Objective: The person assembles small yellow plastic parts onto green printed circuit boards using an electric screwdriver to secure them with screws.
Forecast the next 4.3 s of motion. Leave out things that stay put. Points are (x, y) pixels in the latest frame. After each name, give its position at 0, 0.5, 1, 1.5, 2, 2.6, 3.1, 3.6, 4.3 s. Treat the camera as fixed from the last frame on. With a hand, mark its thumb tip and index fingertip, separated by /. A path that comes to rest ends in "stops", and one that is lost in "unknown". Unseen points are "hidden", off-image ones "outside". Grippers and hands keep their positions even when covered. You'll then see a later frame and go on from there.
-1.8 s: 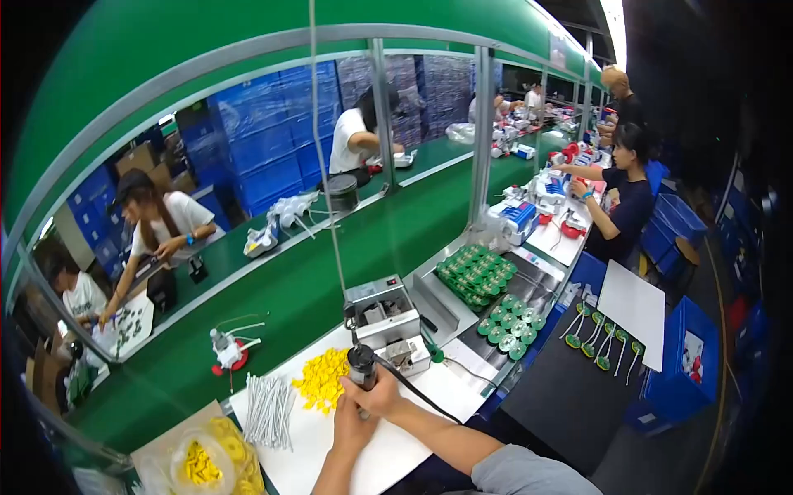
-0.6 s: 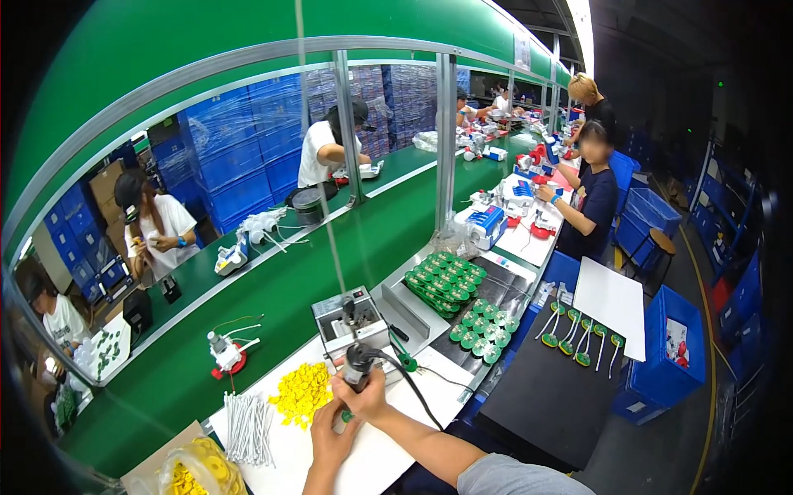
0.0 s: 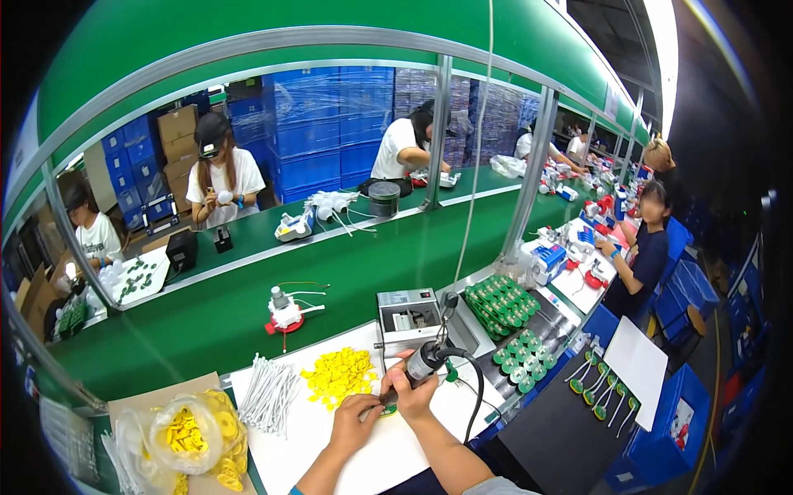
black electric screwdriver: (419, 368) (416, 369) (374, 376) (352, 384) (368, 363) (370, 361) (370, 359) (365, 362) (459, 370)
green circuit board on yellow base: (388, 408) (383, 418) (346, 417) (321, 420) (337, 393) (347, 394) (351, 389) (347, 392) (387, 391)
left hand: (381, 410)/(379, 404) (375, 420)/(374, 416) (336, 419)/(335, 416) (316, 420)/(315, 416) (344, 400)/(333, 377) (352, 401)/(337, 373) (356, 395)/(340, 365) (353, 398)/(334, 365) (391, 399)/(374, 366)
right hand: (393, 369)/(400, 355) (388, 373)/(394, 358) (339, 380)/(346, 368) (315, 385)/(325, 372) (341, 364)/(347, 353) unknown

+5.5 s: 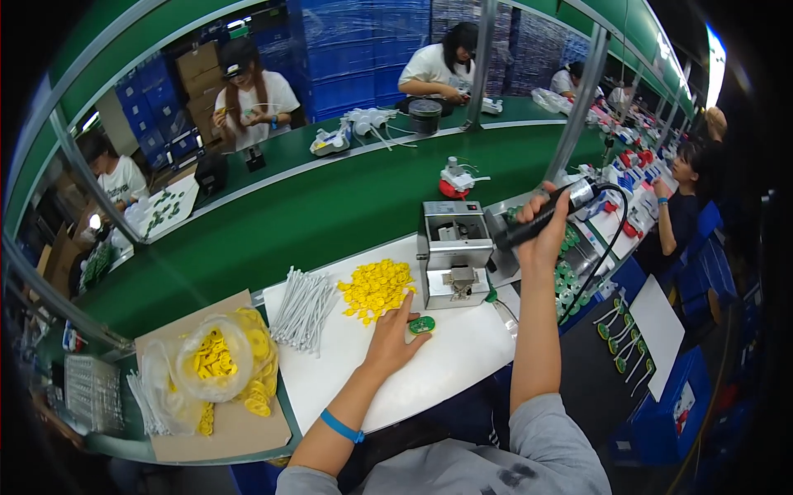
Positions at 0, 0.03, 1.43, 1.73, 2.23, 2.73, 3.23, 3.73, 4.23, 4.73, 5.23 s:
black electric screwdriver: (551, 213) (545, 216) (491, 249) stops
green circuit board on yellow base: (421, 324) (420, 325) (281, 290) (277, 292) (288, 289) (301, 285) (309, 289) (328, 288) (328, 295) (335, 287) (554, 333)
thin white plastic rod: hidden hidden hidden hidden (320, 315) (324, 288) (324, 290) (332, 272) (342, 252) (353, 229) (575, 332)
left hand: (427, 335)/(409, 292) (425, 335)/(407, 293) (266, 300)/(248, 293) (262, 300)/(246, 293) (274, 303)/(262, 282) (292, 295)/(283, 273) (302, 296)/(297, 274) (322, 299)/(320, 275) (319, 278)/(335, 273) (344, 283)/(337, 269) (436, 309)/(453, 294)
right hand: (560, 191)/(545, 185) (552, 196)/(536, 190) (290, 303)/(296, 312) (290, 301)/(294, 306) (300, 297)/(295, 294) (305, 298)/(308, 299) (314, 301)/(322, 304) (329, 292)/(333, 296) (340, 301)/(356, 306) (388, 288)/(395, 264) (619, 332)/(623, 323)

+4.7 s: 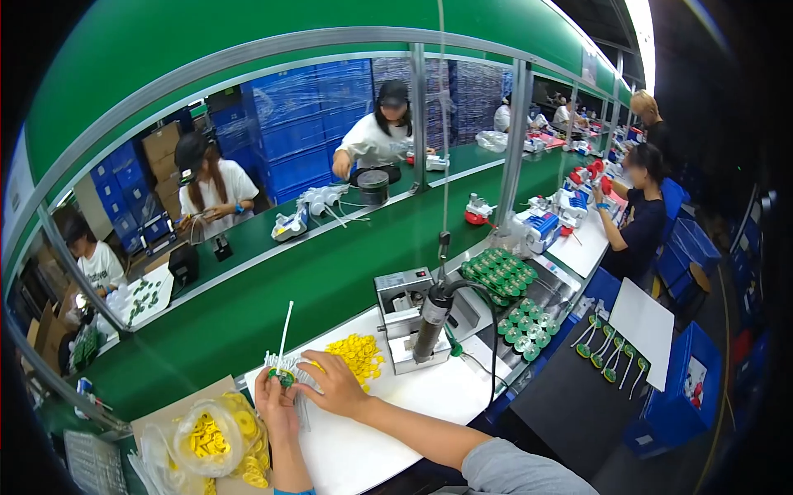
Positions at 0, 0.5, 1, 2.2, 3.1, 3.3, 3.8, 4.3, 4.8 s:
green circuit board on yellow base: (283, 377) (485, 389) (641, 380) (618, 383) stops
thin white plastic rod: (286, 329) (504, 386) (651, 365) (629, 372) stops
round yellow plastic base: hidden hidden hidden (227, 439) (359, 406) (370, 400) (350, 402) (360, 400) (366, 405)
small yellow plastic piece: hidden hidden hidden hidden (385, 392) (384, 390) (353, 399) (363, 397) (369, 402)
left hand: (274, 379)/(268, 367) (346, 393)/(368, 377) (438, 404)/(436, 392) (236, 443)/(230, 436) (354, 408)/(353, 402) (372, 408)/(365, 394) (357, 409)/(348, 385) (364, 408)/(355, 385) (368, 413)/(360, 389)
right hand: (301, 381)/(303, 363) (537, 384)/(539, 375) (651, 373)/(650, 374) (388, 417)/(388, 411) (384, 396)/(380, 389) (383, 393)/(382, 387) (357, 402)/(359, 396) (364, 399)/(368, 395) (370, 403)/(374, 396)

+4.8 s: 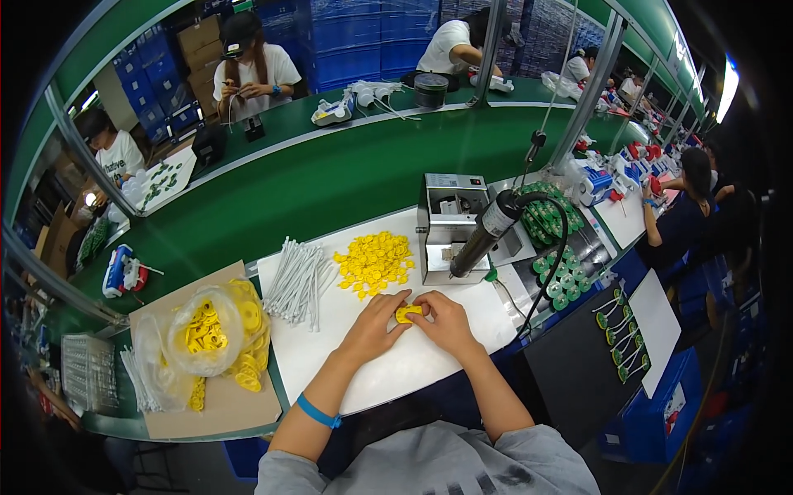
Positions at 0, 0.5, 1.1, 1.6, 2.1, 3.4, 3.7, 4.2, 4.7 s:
round yellow plastic base: (408, 314) (402, 316) (397, 306) (389, 308) (383, 311) (395, 313) stops
small yellow plastic piece: (411, 312) (404, 315) (399, 305) (392, 306) hidden hidden hidden hidden hidden
round green circuit board: (491, 275) (494, 274) (468, 302) (440, 310) (418, 304) (409, 310) stops
left hand: (408, 326)/(408, 292) (399, 327)/(398, 297) (396, 317)/(393, 285) (389, 319)/(386, 284) (385, 323)/(382, 285) (386, 312)/(392, 306) (386, 311)/(392, 305) (386, 313)/(391, 310) (397, 319)/(394, 302)
right hand: (413, 313)/(419, 306) (488, 278)/(495, 263) (460, 306)/(459, 294) (426, 315)/(432, 300) (407, 308)/(405, 296) (404, 302)/(401, 303) stops

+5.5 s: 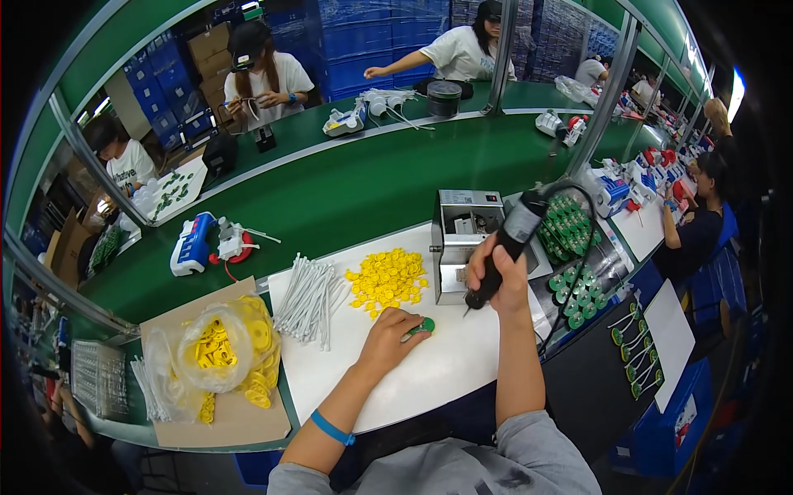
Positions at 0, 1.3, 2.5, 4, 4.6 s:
black electric screwdriver: (507, 247) (476, 273) (511, 234) (473, 276) (475, 278)
round yellow plastic base: (424, 328) (425, 313) (426, 321) (408, 324) (410, 323)
round green circuit board: (424, 325) (424, 311) (426, 318) (407, 320) (410, 321)
left hand: (426, 335)/(422, 322) (426, 320)/(422, 307) (427, 326)/(422, 315) (400, 321)/(400, 314) (403, 321)/(405, 315)
right hand: (497, 252)/(487, 249) (440, 271)/(450, 251) (480, 232)/(492, 211) (423, 274)/(431, 249) (425, 276)/(432, 250)

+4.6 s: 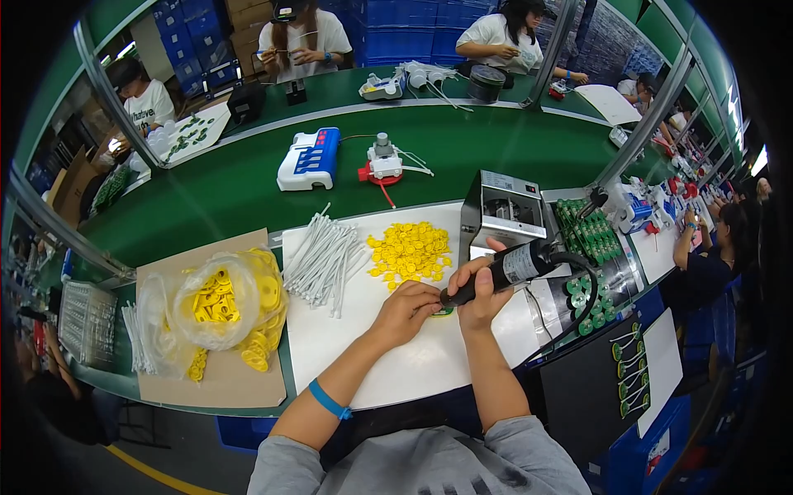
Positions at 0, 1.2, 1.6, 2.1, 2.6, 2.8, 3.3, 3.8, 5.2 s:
black electric screwdriver: (503, 271) (463, 268) (457, 263) (534, 261) stops
round yellow plastic base: (442, 312) hidden hidden (407, 291) (355, 282) (376, 274) (411, 268) (454, 278) (448, 274)
round green circuit board: (442, 309) (423, 311) (420, 314) (409, 292) (352, 287) (373, 279) (405, 273) (454, 278) (448, 277)
thin white plastic rod: hidden hidden hidden hidden hidden hidden (472, 341) (485, 306) hidden
left hand: (435, 309)/(438, 302) (431, 320)/(428, 288) (432, 322)/(428, 293) (414, 314)/(401, 269) (352, 292)/(336, 258) (365, 282)/(355, 254) (408, 274)/(399, 254) (473, 287)/(456, 257) (457, 279)/(449, 255)
right hand: (481, 267)/(488, 238) (422, 279)/(436, 258) (417, 280)/(432, 262) (487, 355)/(506, 353) (397, 397)/(388, 386) (412, 393)/(409, 381) (471, 326)/(466, 319) (491, 299)/(486, 286) (474, 285)/(469, 278)

